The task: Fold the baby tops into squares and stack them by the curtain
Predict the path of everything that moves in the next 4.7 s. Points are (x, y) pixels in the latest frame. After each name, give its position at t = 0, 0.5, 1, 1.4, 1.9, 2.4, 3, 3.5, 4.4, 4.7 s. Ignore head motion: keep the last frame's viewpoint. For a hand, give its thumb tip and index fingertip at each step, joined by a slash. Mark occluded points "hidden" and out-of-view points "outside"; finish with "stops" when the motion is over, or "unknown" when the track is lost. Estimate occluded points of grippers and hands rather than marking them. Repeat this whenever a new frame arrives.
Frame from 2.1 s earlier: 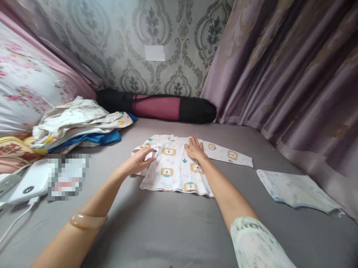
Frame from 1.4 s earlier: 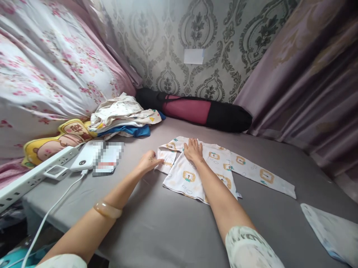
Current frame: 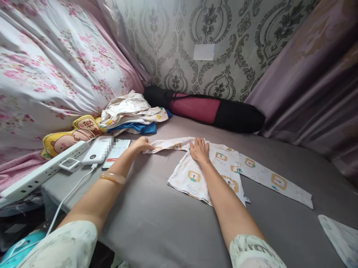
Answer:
left hand: (154, 148)/(149, 147) (150, 132)/(152, 124) (151, 134)/(153, 132) (160, 133)/(162, 134) (173, 143)/(173, 145) (167, 139)/(162, 142) (190, 143)/(190, 138) (170, 139)/(170, 134) (185, 148)/(181, 151) (186, 149)/(183, 150)

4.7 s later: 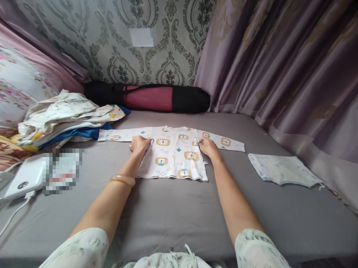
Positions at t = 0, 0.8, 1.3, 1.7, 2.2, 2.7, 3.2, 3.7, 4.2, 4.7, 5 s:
left hand: (151, 139)/(148, 142) (147, 138)/(147, 136) (160, 144)/(157, 140) (169, 159)/(168, 150) (166, 173)/(164, 152) (164, 173)/(163, 152) (171, 162)/(169, 155) (176, 167)/(172, 152) (175, 164)/(169, 150) (175, 164)/(167, 151) (165, 157)/(160, 148)
right hand: (200, 144)/(199, 142) (207, 141)/(202, 139) (193, 145)/(190, 141) (175, 158)/(178, 148) (187, 168)/(186, 155) (199, 176)/(196, 164) (202, 167)/(206, 171) (206, 170)/(210, 176) (182, 138)/(183, 137) (178, 133)/(184, 128) (159, 135)/(161, 129)

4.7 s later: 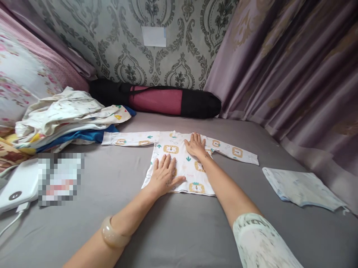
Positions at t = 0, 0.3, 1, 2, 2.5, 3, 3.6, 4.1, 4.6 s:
left hand: (185, 177)/(175, 160) (174, 167)/(167, 156) (178, 172)/(165, 157) (189, 154)/(186, 151) (209, 145)/(210, 145) (215, 152)/(212, 142) (215, 155)/(210, 141) (204, 139)/(198, 136) (183, 137)/(177, 133)
right hand: (186, 140)/(192, 134) (167, 142)/(169, 134) (197, 136)/(193, 133) (242, 153)/(247, 152) (253, 139)/(257, 139) (256, 128)/(253, 131) (245, 122)/(241, 123) (231, 120)/(228, 124) (222, 127)/(208, 127)

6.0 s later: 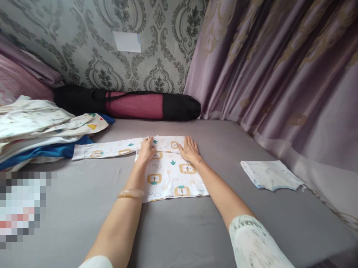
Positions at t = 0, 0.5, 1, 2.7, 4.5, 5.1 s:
left hand: (152, 149)/(154, 139) (151, 148)/(152, 145) (163, 146)/(163, 140) (159, 141)/(152, 140) (95, 112)/(89, 115) (150, 128)/(146, 131)
right hand: (179, 144)/(186, 138) (178, 144)/(186, 138) (165, 148)/(163, 141) (176, 145)/(184, 138) (128, 154)/(139, 138) (173, 138)/(167, 141)

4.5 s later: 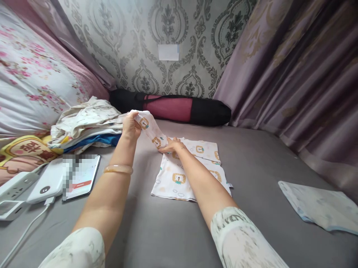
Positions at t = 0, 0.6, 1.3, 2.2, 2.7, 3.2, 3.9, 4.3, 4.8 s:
left hand: (139, 112)/(135, 115) (180, 130)/(176, 132) (172, 148)/(173, 140) (174, 151)/(171, 152) (167, 153)/(169, 151) (187, 147)/(186, 141) (185, 147)/(174, 139) (187, 144)/(178, 136) (186, 145)/(180, 139)
right hand: (158, 151)/(167, 138) (200, 142)/(194, 145) (197, 146)/(199, 142) (210, 149)/(212, 142) (214, 150)/(214, 143) (190, 149)/(189, 142) (203, 149)/(207, 144) (205, 146)/(207, 141) (205, 147)/(209, 143)

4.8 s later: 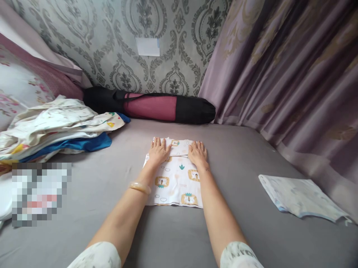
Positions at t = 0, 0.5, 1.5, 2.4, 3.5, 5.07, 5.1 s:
left hand: (170, 145)/(164, 139) (175, 149)/(172, 142) (152, 145)/(151, 146) (164, 146)/(160, 140) (148, 155)/(148, 158) unknown
right hand: (190, 146)/(194, 141) (181, 148)/(183, 142) (172, 151)/(172, 144) (171, 151)/(171, 144) (202, 163)/(201, 162) (208, 207)/(204, 209) (208, 207)/(204, 209)

